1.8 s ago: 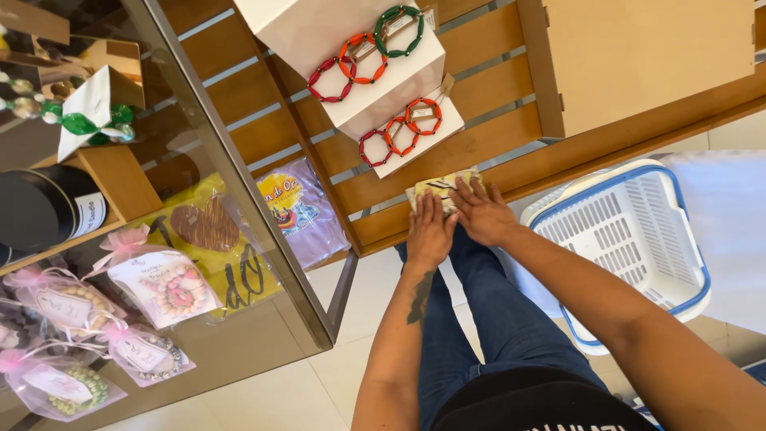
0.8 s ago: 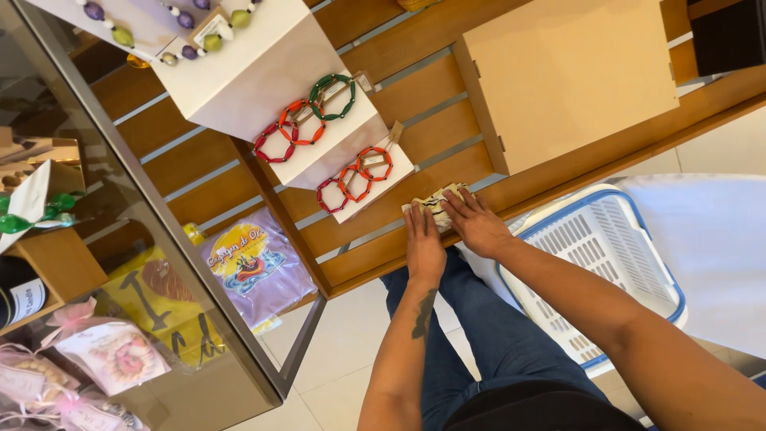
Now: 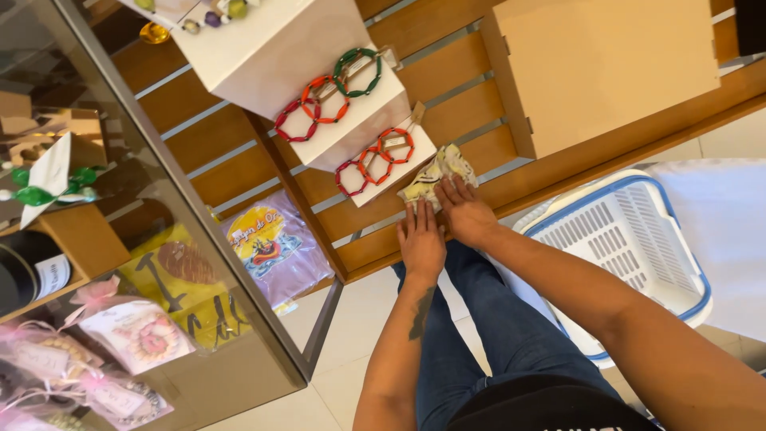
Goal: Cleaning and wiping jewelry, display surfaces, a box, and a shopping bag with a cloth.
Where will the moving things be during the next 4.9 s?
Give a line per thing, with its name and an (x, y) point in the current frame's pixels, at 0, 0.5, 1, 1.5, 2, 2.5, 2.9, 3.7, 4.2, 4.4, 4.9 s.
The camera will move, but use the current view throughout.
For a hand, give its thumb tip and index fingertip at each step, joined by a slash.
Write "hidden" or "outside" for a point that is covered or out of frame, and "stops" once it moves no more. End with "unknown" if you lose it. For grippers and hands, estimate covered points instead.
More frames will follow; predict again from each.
pale yellow cleaning cloth: (438, 177) (344, 224) (340, 226) (407, 219) (457, 192) (448, 181) (471, 134) (466, 87) (472, 87) (473, 89) (468, 69)
left hand: (442, 227)/(429, 203) (354, 258)/(334, 236) (347, 262)/(331, 235) (422, 251)/(407, 235) (455, 231)/(446, 211) (459, 221)/(446, 196) (471, 190)/(458, 158) (462, 157)/(451, 116) (470, 155)/(460, 119) (470, 154)/(461, 120) (466, 129)/(456, 94)
right hand: (444, 213)/(436, 187) (350, 251)/(340, 229) (352, 249)/(331, 229) (425, 247)/(414, 233) (460, 216)/(457, 196) (460, 190)/(455, 185) (470, 169)/(467, 141) (454, 115)/(451, 92) (465, 121)/(457, 96) (467, 124)/(460, 98) (461, 97)/(457, 70)

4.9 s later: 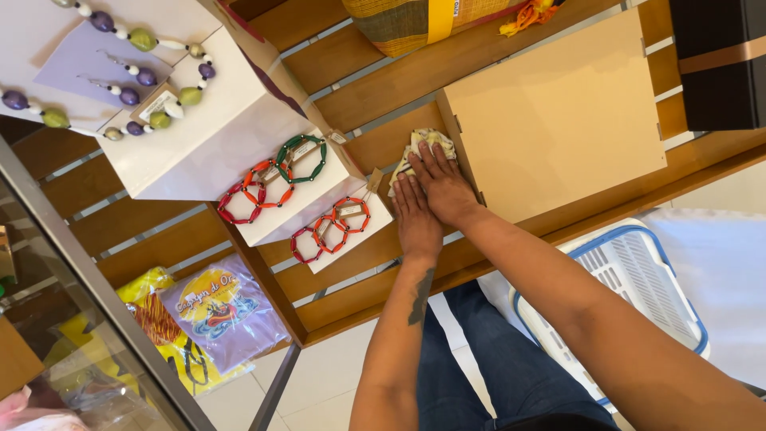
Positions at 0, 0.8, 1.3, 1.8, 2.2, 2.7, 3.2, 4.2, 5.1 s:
pale yellow cleaning cloth: (423, 154) (411, 129) (420, 158) (439, 211) (412, 249) (376, 268) (422, 184) (401, 161) (650, 135)
flat cardboard box: (552, 117) (552, 117) (552, 117) (552, 117) (552, 117) (552, 117) (552, 117) (552, 117) (543, 145)
left hand: (424, 212)/(412, 178) (416, 183)/(402, 153) (423, 211)/(414, 181) (433, 260)/(429, 233) (416, 300)/(405, 276) (383, 307)/(368, 290) (428, 245)/(416, 209) (410, 217)/(396, 182) (513, 214)/(475, 192)
right hand: (415, 183)/(411, 155) (401, 155)/(399, 127) (421, 186)/(413, 161) (444, 245)/(428, 217) (416, 283)/(402, 255) (383, 301)/(369, 276) (414, 212)/(414, 190) (394, 185)/(390, 169) (658, 143)/(679, 125)

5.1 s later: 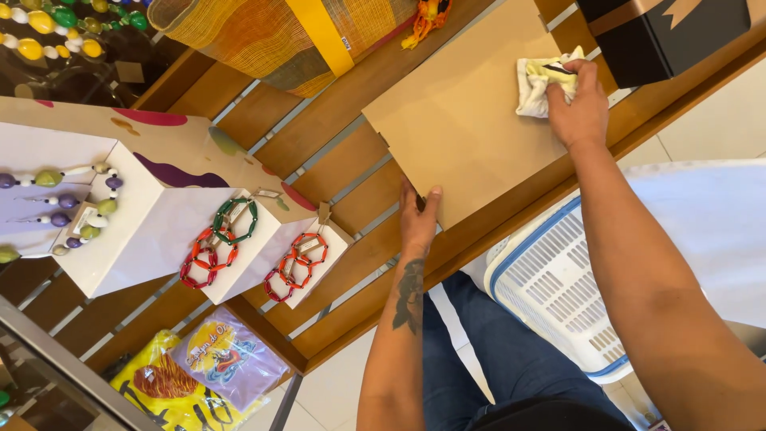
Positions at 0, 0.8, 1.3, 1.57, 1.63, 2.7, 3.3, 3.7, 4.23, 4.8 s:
pale yellow cleaning cloth: (547, 84) (534, 124) (657, 210) (666, 264) (665, 265) (635, 193) (488, 151) (426, 179) (425, 181) (362, 196)
flat cardboard box: (475, 114) (482, 161) (554, 216) (578, 220) (579, 218) (614, 229) (629, 259) stops
left hand: (438, 190)/(406, 177) (442, 251)/(409, 222) (496, 291)/(457, 231) (520, 289)/(485, 220) (519, 288)/(485, 220) (542, 234)/(537, 194) (464, 194)/(449, 171) (414, 222)/(412, 185) (403, 229)/(402, 201) (385, 244)/(362, 214)
right hand: (557, 90)/(569, 68) (538, 129)/(552, 117) (680, 216)/(683, 220) (683, 264)/(676, 271) (682, 268)/(673, 274) (630, 200)/(646, 186) (489, 161)/(490, 146) (422, 218)/(411, 190) (428, 223)/(406, 186) (370, 220)/(353, 200)

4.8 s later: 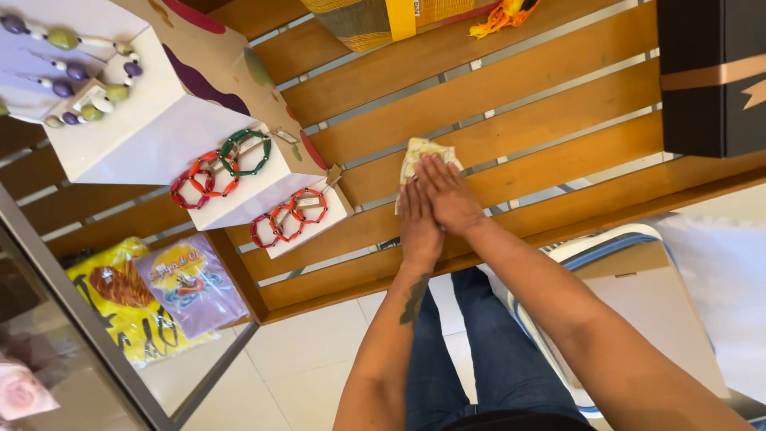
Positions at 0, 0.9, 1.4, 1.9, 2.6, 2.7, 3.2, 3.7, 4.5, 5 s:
pale yellow cleaning cloth: (426, 165) (423, 119) (597, 56) (658, 78) (501, 146) (484, 153) (514, 175) (672, 127) (529, 204) (485, 122)
left hand: (433, 222)/(421, 184) (431, 179)/(409, 145) (561, 117)/(566, 75) (608, 138)/(623, 102) (481, 212)/(482, 173) (469, 218)/(468, 181) (492, 238)/(492, 198) (621, 181)/(633, 149) (492, 247)/(508, 215) (455, 173)/(458, 139)
right hand: (426, 192)/(416, 167) (411, 149)/(407, 122) (574, 85)/(583, 52) (634, 113)/(645, 82) (483, 181)/(486, 152) (469, 187)/(471, 159) (494, 209)/(499, 181) (648, 161)/(658, 130) (517, 245)/(516, 213) (473, 158)/(470, 125)

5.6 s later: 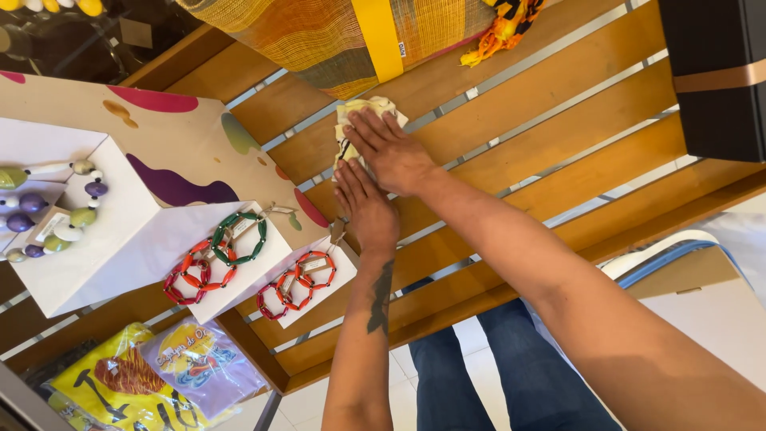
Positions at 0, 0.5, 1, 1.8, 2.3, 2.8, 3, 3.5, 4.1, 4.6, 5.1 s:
pale yellow cleaning cloth: (365, 127) (495, 117) (509, 116) (399, 115) (432, 118) (510, 210) (526, 291) (512, 400) outside outside hidden
striped tote bag with yellow handles: (359, 36) (359, 36) (359, 36) (359, 36) outside (484, 125) (492, 215) (489, 332) (469, 428) outside outside
left hand: (373, 192)/(352, 161) (472, 158)/(467, 134) (486, 145)/(472, 125) (370, 154)/(346, 133) (285, 74)/(194, 51) (435, 286)/(417, 269) (428, 370)/(406, 345) outside/(386, 377) outside/(349, 412) outside outside
right hand: (357, 162)/(346, 127) (500, 130)/(493, 106) (532, 127)/(530, 93) (401, 148)/(383, 112) (427, 144)/(414, 118) (526, 195)/(520, 176) (546, 282)/(540, 248) (512, 410)/(505, 371) outside outside unknown

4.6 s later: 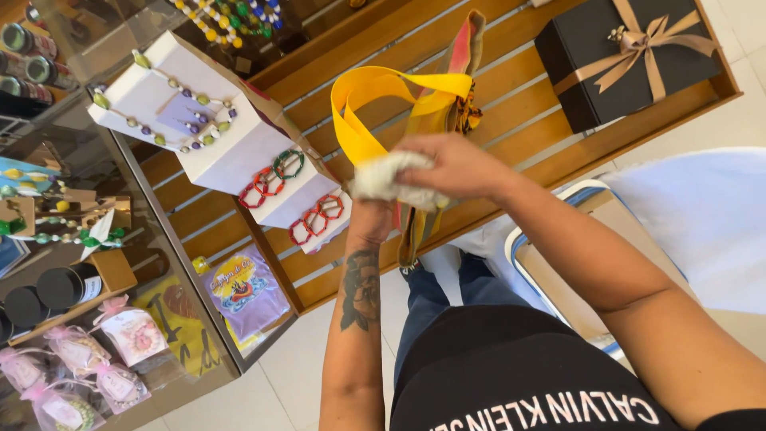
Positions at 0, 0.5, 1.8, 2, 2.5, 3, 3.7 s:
pale yellow cleaning cloth: (395, 180) (437, 100) (469, 100) (497, 68) (521, 62) (451, 184) (438, 158)
striped tote bag with yellow handles: (433, 132) (441, 158) (451, 159) (446, 166) (452, 150) (437, 155) (422, 168)
left hand: (399, 186)/(385, 158) (417, 188)/(401, 138) (418, 205)/(421, 176) (418, 211)/(415, 176) (409, 229)/(410, 205) (393, 173)/(352, 139) (399, 211)/(394, 202)
right hand: (403, 182)/(393, 159) (447, 103)/(449, 81) (481, 100)/(481, 86) (503, 68)/(490, 51) (515, 85)/(533, 52) (453, 184)/(447, 162) (448, 161)/(439, 144)

